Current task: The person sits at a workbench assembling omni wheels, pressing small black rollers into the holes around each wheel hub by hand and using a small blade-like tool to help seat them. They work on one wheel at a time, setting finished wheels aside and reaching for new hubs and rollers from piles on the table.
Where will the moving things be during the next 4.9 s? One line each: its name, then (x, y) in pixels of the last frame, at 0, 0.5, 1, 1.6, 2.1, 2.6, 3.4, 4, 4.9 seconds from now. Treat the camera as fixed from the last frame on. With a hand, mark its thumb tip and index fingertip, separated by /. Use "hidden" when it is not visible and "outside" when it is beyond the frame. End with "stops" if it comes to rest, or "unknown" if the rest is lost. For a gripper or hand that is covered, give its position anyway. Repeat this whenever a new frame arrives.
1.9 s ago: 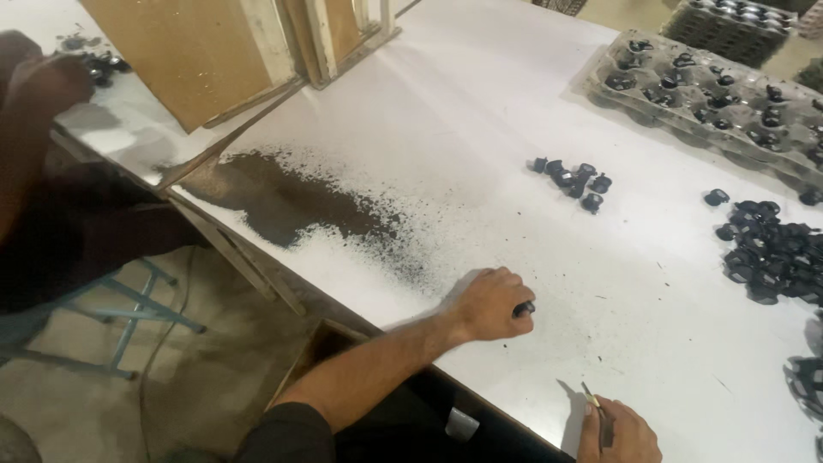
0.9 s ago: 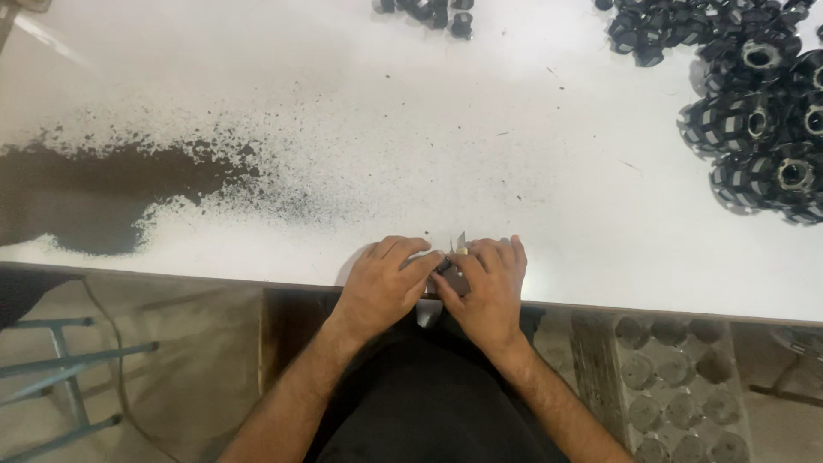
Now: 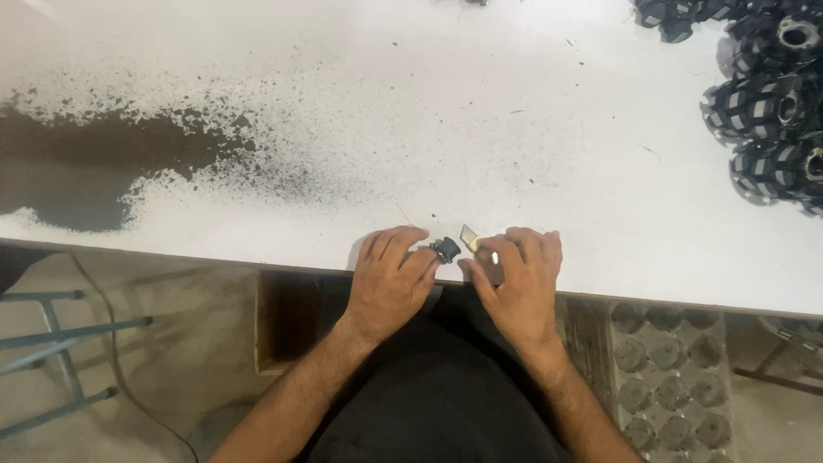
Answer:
small blade tool with taped handle: (472, 240) (482, 250) (459, 276) (458, 281) (452, 286) (445, 273) (460, 236) (459, 240) (454, 284)
right hand: (475, 260)/(486, 247) (478, 260)/(487, 248) (453, 278)/(458, 265) (450, 277)/(455, 268) (447, 285)/(453, 278) (446, 279)/(445, 271) (442, 274)/(453, 246) (440, 279)/(453, 252) (450, 290)/(459, 278)

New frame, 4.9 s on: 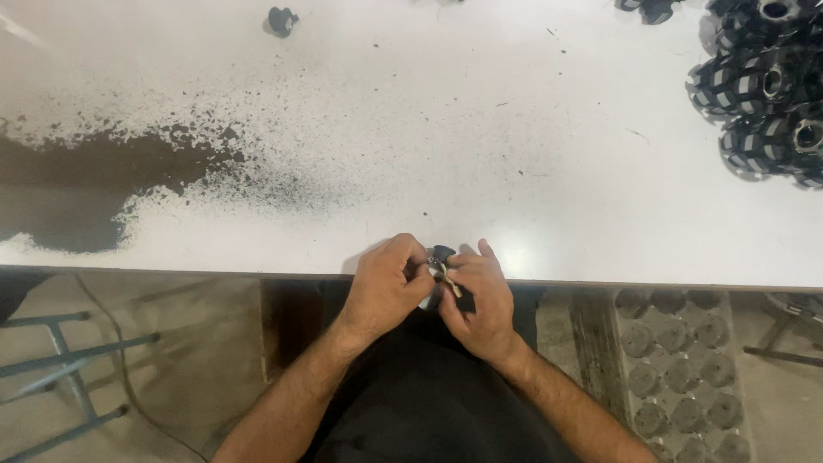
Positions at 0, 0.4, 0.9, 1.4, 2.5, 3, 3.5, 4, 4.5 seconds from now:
small blade tool with taped handle: (449, 279) (449, 275) (450, 276) (587, 192) (533, 202) (450, 221) (456, 237) (452, 278) (453, 281)
small black roller part: (441, 256) (440, 255) (442, 260) (678, 17) hidden hidden hidden hidden hidden
small black roller part: (280, 21) (280, 21) (280, 21) (280, 21) (371, 113) (430, 245) (438, 252) stops
left hand: (425, 264)/(417, 265) (423, 265)/(418, 265) (427, 269)/(424, 267) (334, 311)/(331, 309) (380, 136)/(377, 116) (420, 262)/(425, 228) (426, 263)/(429, 252) (425, 269)/(423, 256) (427, 267)/(429, 261)
right hand: (445, 286)/(453, 273) (445, 282)/(449, 270) (447, 278)/(449, 270) (586, 199)/(598, 191) (542, 218)/(539, 206) (436, 267)/(439, 232) (436, 267)/(452, 246) (447, 280)/(454, 267) (443, 281)/(447, 268)

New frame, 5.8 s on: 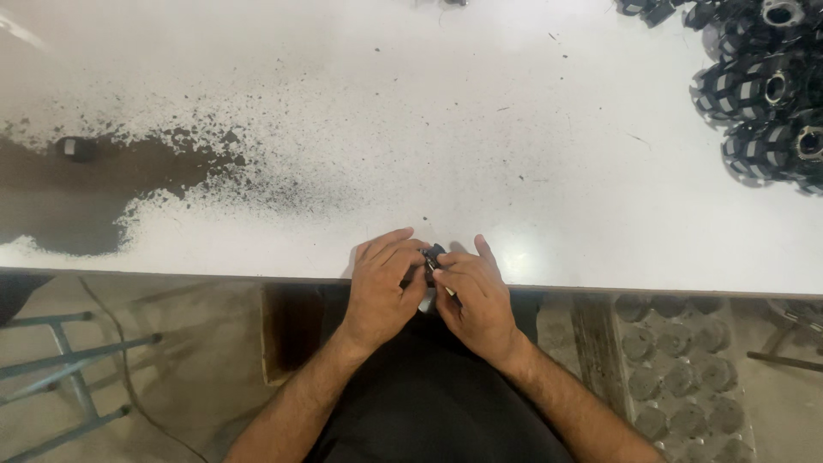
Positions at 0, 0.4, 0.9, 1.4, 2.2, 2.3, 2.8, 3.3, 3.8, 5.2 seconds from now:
small blade tool with taped handle: (438, 278) (468, 238) (443, 235) (444, 240) (449, 241) (449, 238) (449, 289) (448, 286) (622, 167) (445, 251)
small black roller part: (435, 256) (429, 250) (428, 259) (428, 261) (429, 263) (429, 262) (439, 261) (441, 260) (628, 90) hidden
small black roller part: (76, 149) (76, 149) (76, 149) (76, 149) (76, 149) (76, 149) (76, 149) (76, 149) (76, 149) (437, 270)
left hand: (422, 270)/(424, 265) (415, 266)/(412, 244) (413, 267)/(414, 256) (417, 275)/(417, 266) (409, 268)/(404, 264) (410, 266)/(404, 264) (422, 274)/(413, 274) (421, 274)/(413, 272) (227, 217)/(209, 208) (396, 293)/(429, 261)
right hand: (440, 282)/(438, 274) (461, 267)/(459, 251) (427, 280)/(435, 254) (427, 281)/(438, 256) (434, 281)/(441, 255) (435, 279)/(442, 253) (442, 288)/(443, 277) (444, 286)/(442, 278) (616, 184)/(629, 174) (436, 288)/(447, 260)

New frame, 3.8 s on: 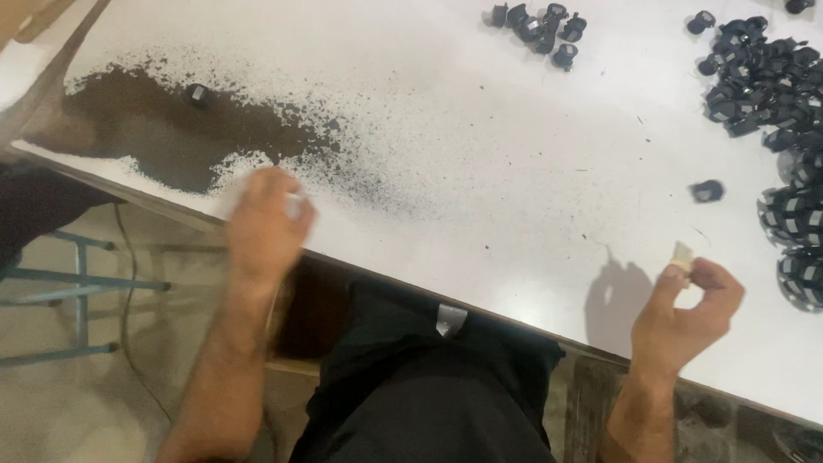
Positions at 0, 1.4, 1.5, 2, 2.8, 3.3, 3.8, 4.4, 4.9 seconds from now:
small blade tool with taped handle: (682, 258) (496, 287) (498, 289) (507, 281) (491, 322) (488, 324) (486, 330) (483, 319) (514, 276)
small black roller part: (199, 95) (481, 303) (481, 297) (483, 296) (485, 298) (486, 298) stops
left hand: (310, 197)/(298, 184) (445, 312)/(487, 292) (459, 322)/(494, 303) (463, 311)/(471, 298) (468, 310)/(477, 299) (472, 311)/(479, 304) (465, 306)/(467, 298) (462, 305)/(468, 299) (466, 290)/(470, 278)
right hand: (672, 273)/(687, 267) (477, 319)/(497, 296) (478, 317)/(499, 298) (477, 312)/(503, 293) (483, 323)/(494, 318) (479, 323)/(491, 319) (480, 331)/(491, 331) (480, 321)/(484, 320) (485, 310)/(503, 287)

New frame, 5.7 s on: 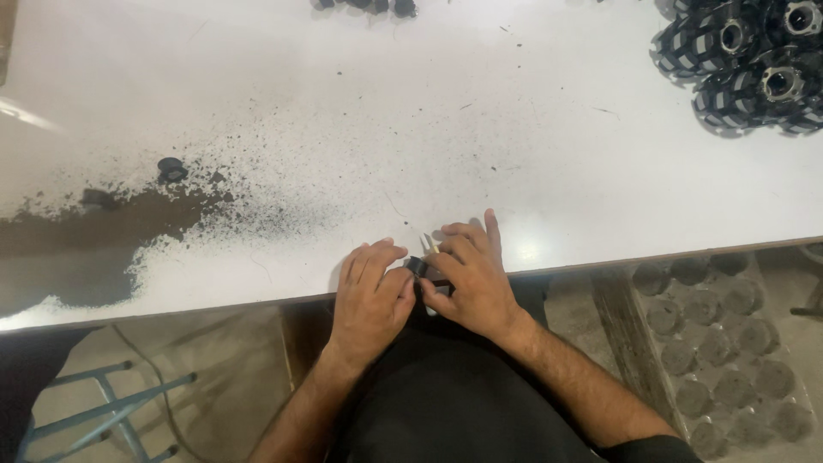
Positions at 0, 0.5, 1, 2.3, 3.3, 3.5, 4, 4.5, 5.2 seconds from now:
small blade tool with taped handle: (431, 243) (432, 244) (438, 239) (542, 168) (526, 182) (519, 190) (450, 228) (457, 237) (449, 279)
small black roller part: (415, 266) (414, 269) (417, 264) (610, 32) hidden hidden hidden hidden hidden
small black roller part: (171, 170) (171, 170) (171, 170) (171, 170) (263, 185) (347, 211) (432, 247) stops
small black roller part: (98, 201) (98, 201) (98, 201) (98, 201) (207, 196) (230, 194) (292, 190) (362, 185) (362, 185)
left hand: (409, 279)/(407, 272) (396, 275)/(391, 268) (401, 275)/(391, 276) (375, 305)/(373, 304) (264, 199)/(269, 178) (339, 222)/(347, 205) (414, 258)/(431, 225) (421, 268)/(419, 256) (427, 268)/(425, 264)
right hand: (425, 286)/(428, 261) (426, 287)/(427, 262) (431, 280)/(433, 257) (545, 180)/(555, 167) (531, 192)/(538, 176) (527, 201)/(522, 190) (434, 263)/(441, 238) (444, 268)/(447, 247) (443, 278)/(444, 268)

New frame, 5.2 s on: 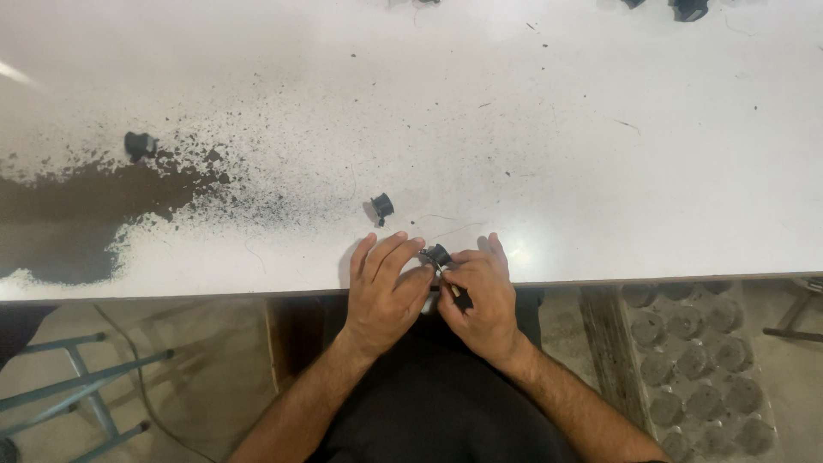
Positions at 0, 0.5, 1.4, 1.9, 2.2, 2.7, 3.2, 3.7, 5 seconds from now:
small blade tool with taped handle: (451, 287) (449, 285) (441, 269) (458, 233) (457, 236) (453, 238) (447, 286) (447, 286) (452, 233)
small black roller part: (382, 206) (382, 206) (382, 206) (382, 206) (382, 206) (382, 206) (382, 206) (382, 206) (434, 266)
left hand: (430, 273)/(428, 269) (424, 272)/(422, 264) (415, 268)/(413, 260) (426, 251)/(422, 244) (416, 265)/(417, 258) (415, 262)/(413, 254) (425, 269)/(418, 268) (424, 274)/(417, 272) (426, 273)/(431, 241)
right hand: (444, 284)/(448, 275) (444, 285)/(448, 278) (444, 280)/(438, 274) (437, 270)/(447, 244) (437, 274)/(448, 249) (437, 281)/(443, 252) (443, 292)/(450, 281) (444, 292)/(447, 283) (440, 276)/(446, 246)

